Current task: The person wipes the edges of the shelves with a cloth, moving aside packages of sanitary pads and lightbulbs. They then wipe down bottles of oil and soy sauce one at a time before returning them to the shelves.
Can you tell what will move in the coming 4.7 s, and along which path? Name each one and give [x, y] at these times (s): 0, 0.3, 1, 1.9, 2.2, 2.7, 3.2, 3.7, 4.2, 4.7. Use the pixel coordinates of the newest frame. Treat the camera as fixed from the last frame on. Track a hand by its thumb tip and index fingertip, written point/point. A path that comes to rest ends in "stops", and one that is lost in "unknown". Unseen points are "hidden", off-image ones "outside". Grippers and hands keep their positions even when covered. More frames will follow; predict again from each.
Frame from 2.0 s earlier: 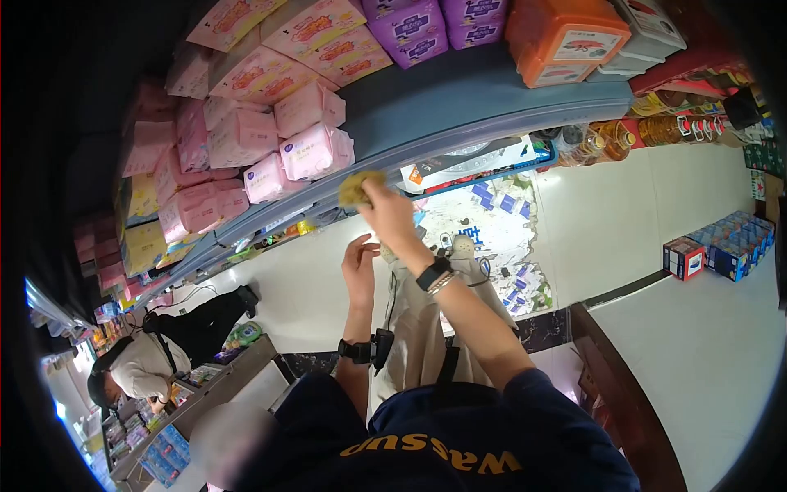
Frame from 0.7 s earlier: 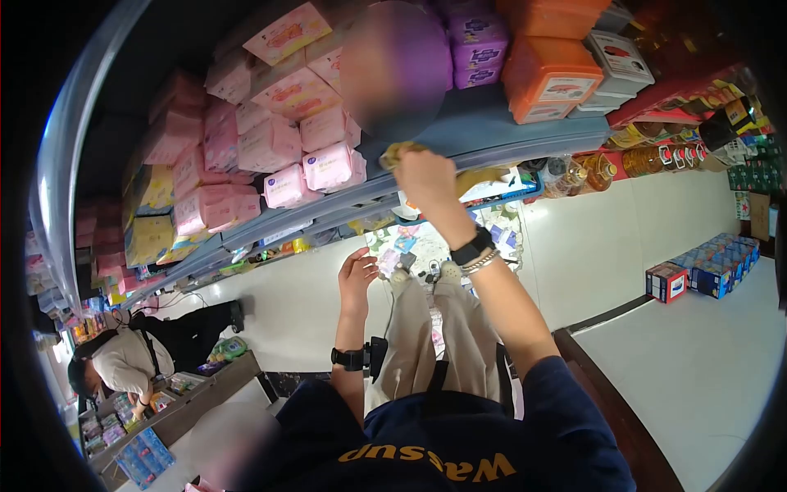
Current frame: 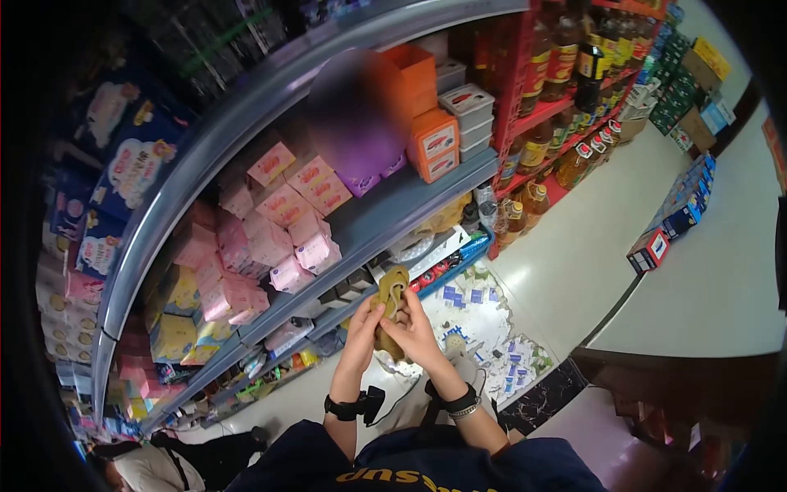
olive-yellow cleaning cloth: [392, 299] [381, 330] [330, 329] [294, 240] [315, 168] [359, 184] [403, 203] [255, 157] [218, 208] [374, 77]
left hand: [378, 304]/[387, 293] [363, 323]/[365, 310] [283, 315]/[282, 304] [260, 161]/[254, 130] [254, 167]/[225, 130] [302, 117]/[290, 75] [204, 201]/[174, 178] [189, 203]/[159, 191] stops
right hand: [384, 320]/[397, 285] [387, 323]/[395, 310] [340, 282]/[334, 272] [327, 185]/[322, 186] [388, 162]/[383, 161] [433, 155]/[395, 142] [473, 151]/[449, 127] [261, 172]/[265, 141] [196, 191]/[174, 172] [373, 48]/[372, 27]

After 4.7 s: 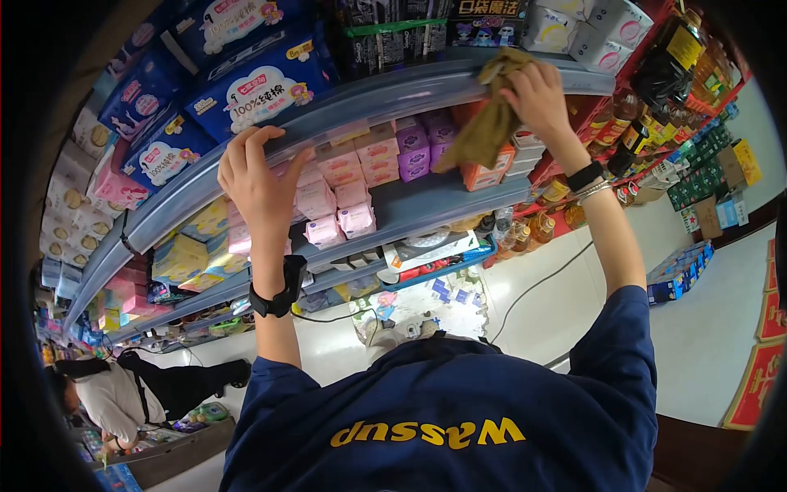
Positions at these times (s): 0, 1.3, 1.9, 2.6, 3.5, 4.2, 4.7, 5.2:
olive-yellow cleaning cloth: [492, 113] [548, 228] [482, 275] [484, 274] [512, 256] [332, 193] [333, 190] [479, 136]
left hand: [302, 151]/[276, 131] [421, 213]/[402, 179] [471, 264]/[477, 263] [490, 295]/[492, 255] [279, 177]/[259, 154] [278, 167]/[258, 142] stops
right hand: [500, 90]/[508, 74] [602, 193]/[591, 183] [508, 260]/[516, 236] [479, 282]/[491, 259] [526, 258]/[527, 232] [352, 158]/[341, 138] [330, 142]/[332, 131] [503, 98]/[490, 94]

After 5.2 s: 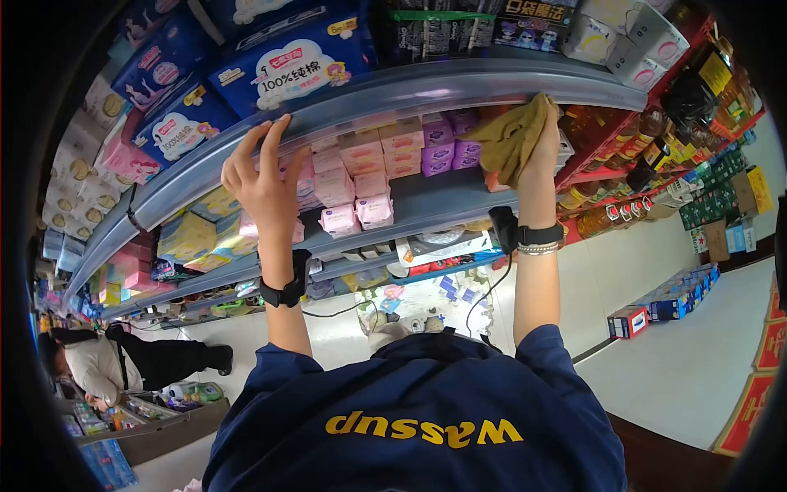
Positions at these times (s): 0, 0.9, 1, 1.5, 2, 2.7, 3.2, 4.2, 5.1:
olive-yellow cleaning cloth: [513, 138] [525, 132] [529, 134] [525, 154] [316, 125] [560, 110] [408, 158] [289, 138] [354, 130]
left hand: [305, 146]/[284, 119] [300, 147]/[284, 120] [303, 146]/[285, 119] [302, 147]/[282, 122] [291, 153]/[278, 125] [248, 178]/[231, 153] [165, 216]/[147, 198] [167, 215]/[148, 206] [167, 214]/[148, 206]
right hand: [541, 103]/[528, 97] [559, 104]/[546, 97] [562, 104]/[550, 97] [546, 137]/[560, 124] [297, 146]/[328, 105] [599, 90]/[616, 84] [420, 142]/[469, 133] [277, 162]/[289, 130] [350, 115]/[368, 97]

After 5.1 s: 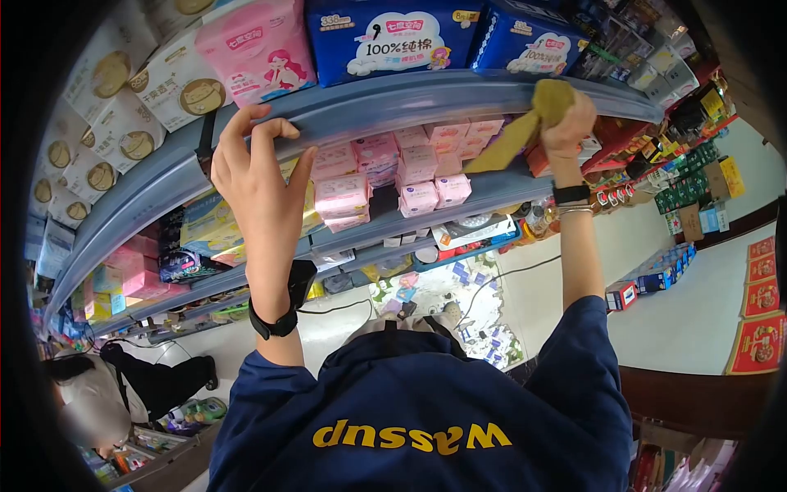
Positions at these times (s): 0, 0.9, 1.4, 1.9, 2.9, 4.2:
olive-yellow cleaning cloth: [541, 113] [426, 133] [432, 248] [500, 190] [501, 182] [517, 179]
left hand: [306, 152]/[286, 129] [345, 244]/[339, 229] [367, 273]/[363, 260] [423, 283]/[424, 275] [467, 271]/[470, 266] [472, 272]/[474, 268]
right hand: [542, 101]/[560, 92] [435, 140]/[420, 129] [441, 245]/[442, 232] [483, 192]/[488, 186] [480, 179]/[478, 176] [520, 184]/[521, 179]

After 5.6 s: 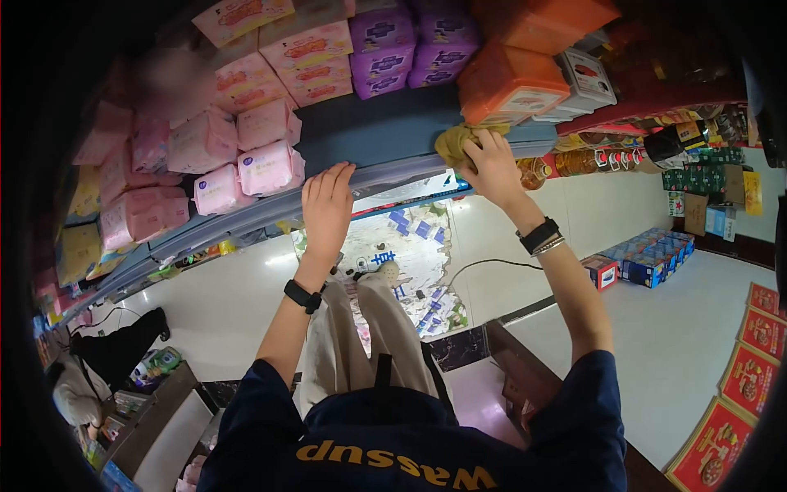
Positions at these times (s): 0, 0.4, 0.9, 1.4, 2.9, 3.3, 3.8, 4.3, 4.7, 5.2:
olive-yellow cleaning cloth: [462, 143] [531, 136] [527, 138] [525, 136] [522, 186] [521, 177] [487, 174] [369, 191] [387, 180] [497, 168]
left hand: [343, 189]/[349, 167] [344, 187]/[350, 169] [347, 187]/[351, 169] [347, 188]/[352, 169] [356, 177]/[357, 169] [360, 178]/[361, 168] [340, 205]/[346, 184] [347, 198]/[349, 180] stops
right hand: [466, 163]/[467, 149] [543, 156]/[539, 144] [532, 157]/[528, 145] [516, 156]/[509, 145] [552, 172]/[540, 164] [548, 148]/[528, 148] [488, 170]/[493, 172] [368, 211]/[377, 202] [395, 198]/[400, 188] [510, 169]/[517, 166]

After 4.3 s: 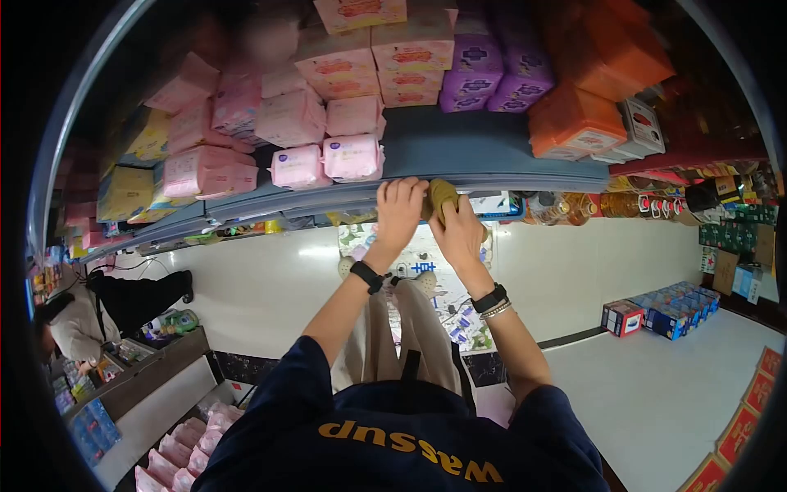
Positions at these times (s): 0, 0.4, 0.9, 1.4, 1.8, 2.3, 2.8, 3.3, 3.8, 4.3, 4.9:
olive-yellow cleaning cloth: [440, 197] [457, 190] [554, 197] [617, 239] [490, 271] [443, 300] [622, 337] [764, 182] [693, 170] [678, 168] [688, 169]
left hand: [418, 199]/[424, 184] [417, 199]/[425, 183] [417, 198]/[421, 184] [417, 197]/[424, 180] [423, 228]/[422, 203] [434, 305]/[426, 295] [617, 355]/[613, 341] [651, 288]/[656, 273] [667, 248]/[668, 236] [650, 228]/[650, 217] [649, 224]/[650, 216]
right hand: [436, 215]/[446, 209] [461, 208]/[468, 200] [565, 200]/[571, 198] [623, 226]/[631, 226] [502, 264]/[500, 264] [450, 295]/[451, 283] [617, 332]/[620, 325] [759, 176]/[759, 178] [683, 162]/[700, 164] [664, 167]/[683, 158] [668, 153]/[704, 153]

